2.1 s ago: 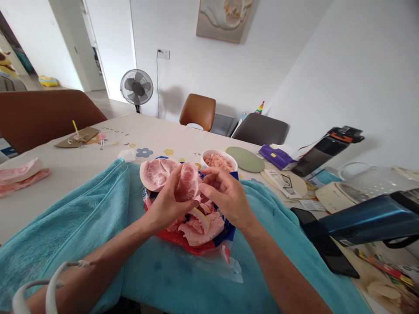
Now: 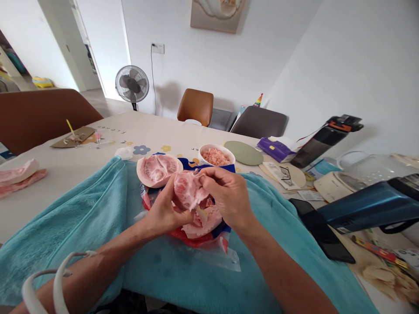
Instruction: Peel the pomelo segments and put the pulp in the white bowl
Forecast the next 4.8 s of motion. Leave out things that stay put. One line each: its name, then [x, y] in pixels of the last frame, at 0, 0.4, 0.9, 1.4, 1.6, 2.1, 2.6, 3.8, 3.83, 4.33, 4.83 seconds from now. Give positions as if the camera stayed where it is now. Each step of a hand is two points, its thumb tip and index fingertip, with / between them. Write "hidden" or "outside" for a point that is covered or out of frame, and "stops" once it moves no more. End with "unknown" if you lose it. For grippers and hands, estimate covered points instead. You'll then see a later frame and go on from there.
pink pomelo segment: [189, 189] [189, 193] [191, 201] [192, 193] [191, 183] [190, 181] [186, 186] [182, 182] [183, 182] [183, 189] [186, 194]
left hand: [188, 207]/[192, 180] [189, 211]/[195, 171] [186, 213]/[200, 175] [185, 201]/[196, 175] [184, 192]/[193, 168] [186, 184]/[197, 169] [187, 188]/[191, 171] [183, 186]/[184, 167] [184, 186]/[184, 168] [187, 193]/[190, 174] [189, 201]/[189, 172]
right hand: [202, 179]/[198, 184] [194, 190]/[193, 181] [206, 188]/[200, 198] [203, 176]/[197, 180] [196, 178]/[194, 176] [199, 177]/[198, 179] [193, 179]/[194, 177] [185, 182]/[184, 176] [185, 181]/[183, 175] [192, 184]/[194, 190] [187, 189]/[185, 178]

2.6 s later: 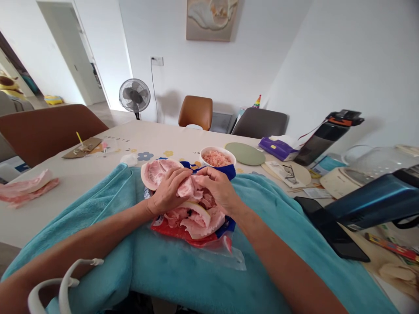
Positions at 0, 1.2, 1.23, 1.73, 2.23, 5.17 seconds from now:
pink pomelo segment: [188, 187] [184, 183] [184, 183] [185, 190] [187, 194] [174, 188]
left hand: [190, 189]/[192, 173] [186, 188]/[184, 169] [186, 188]/[185, 169] [189, 194]/[190, 175] [191, 201]/[189, 172] unknown
right hand: [194, 179]/[195, 178] [186, 182]/[185, 177] [186, 182]/[185, 176] [193, 185]/[196, 190] [188, 189]/[186, 179] [187, 189]/[185, 187]

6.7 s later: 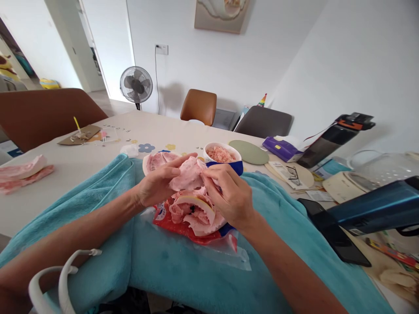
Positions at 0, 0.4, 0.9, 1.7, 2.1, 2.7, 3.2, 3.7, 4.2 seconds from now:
pink pomelo segment: [188, 174] [188, 173] [190, 178] [189, 180] [190, 182] [192, 185] [192, 182] [188, 181] [194, 175]
left hand: [187, 175]/[199, 157] [195, 179]/[198, 156] [196, 184]/[201, 161] [197, 189]/[202, 161] [197, 192]/[203, 162] [198, 189]/[204, 167] [187, 185]/[200, 165] [184, 178]/[200, 165] [195, 184]/[198, 158]
right hand: [208, 176]/[199, 178] [199, 178]/[195, 174] [205, 177]/[197, 176] [201, 177]/[200, 178] [207, 177]/[202, 180] [208, 178]/[209, 178] [228, 165]/[231, 170] [209, 174]/[207, 178] [194, 182]/[200, 171]

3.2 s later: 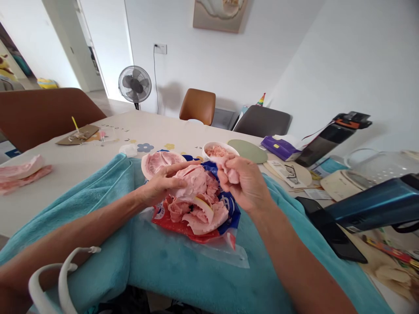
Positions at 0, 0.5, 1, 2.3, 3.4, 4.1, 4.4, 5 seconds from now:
pink pomelo segment: [191, 181] [187, 180] [192, 174] [192, 187] [191, 190] [191, 190] [192, 190] [194, 192]
left hand: [186, 184]/[198, 164] [182, 177]/[198, 164] [193, 183]/[196, 157] [191, 200]/[206, 161] [192, 205]/[201, 156] stops
right hand: [226, 164]/[228, 169] [208, 173]/[206, 177] [193, 181]/[198, 170] [209, 185]/[204, 182] [205, 188]/[200, 184] [205, 173]/[207, 181] [209, 174]/[205, 177] [208, 182]/[202, 184]

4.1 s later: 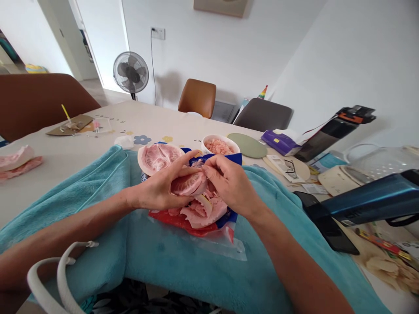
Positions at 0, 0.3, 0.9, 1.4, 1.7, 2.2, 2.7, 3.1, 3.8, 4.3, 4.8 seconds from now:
pink pomelo segment: [189, 183] [190, 184] [192, 186] [193, 178] [195, 176] [184, 181] [182, 185] [180, 182] [185, 182] [194, 174] [191, 173]
left hand: [192, 201]/[201, 150] [191, 201]/[200, 148] [191, 200]/[201, 150] [193, 196]/[203, 149] [195, 188]/[194, 144] [189, 164]/[197, 170] [190, 172]/[202, 160] [188, 163]/[202, 166] [189, 168]/[194, 169] [186, 175]/[198, 165] [189, 166]/[197, 158]
right hand: [204, 166]/[207, 175] [208, 167]/[204, 170] [207, 176]/[201, 178] [211, 168]/[209, 169] [215, 168]/[210, 171] [193, 189]/[180, 191] [200, 171]/[206, 173] [218, 159]/[215, 165] [190, 187]/[188, 178] [205, 179]/[197, 182] [206, 178]/[202, 188]

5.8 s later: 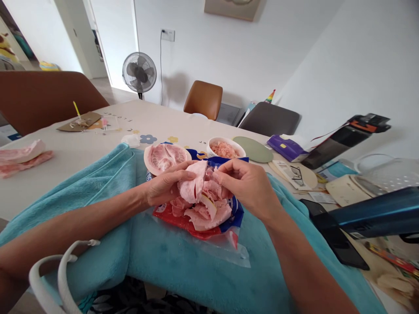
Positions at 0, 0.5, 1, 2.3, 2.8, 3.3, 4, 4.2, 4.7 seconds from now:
pink pomelo segment: [193, 181] [193, 166] [192, 167] [190, 168] [189, 161] [190, 165] [191, 164] stops
left hand: [197, 175]/[206, 164] [199, 174]/[202, 156] [201, 177]/[196, 150] [199, 172]/[193, 165] [189, 156]/[193, 154] [192, 162]/[197, 158] [202, 176]/[201, 155] [200, 177]/[195, 151] [200, 180]/[197, 151]
right hand: [214, 172]/[219, 181] [214, 174]/[208, 174] [210, 177]/[210, 185] [207, 177]/[207, 186] [222, 174]/[222, 181] [206, 185]/[209, 189] [205, 171]/[204, 174] [206, 171]/[203, 173] [205, 168]/[204, 163]

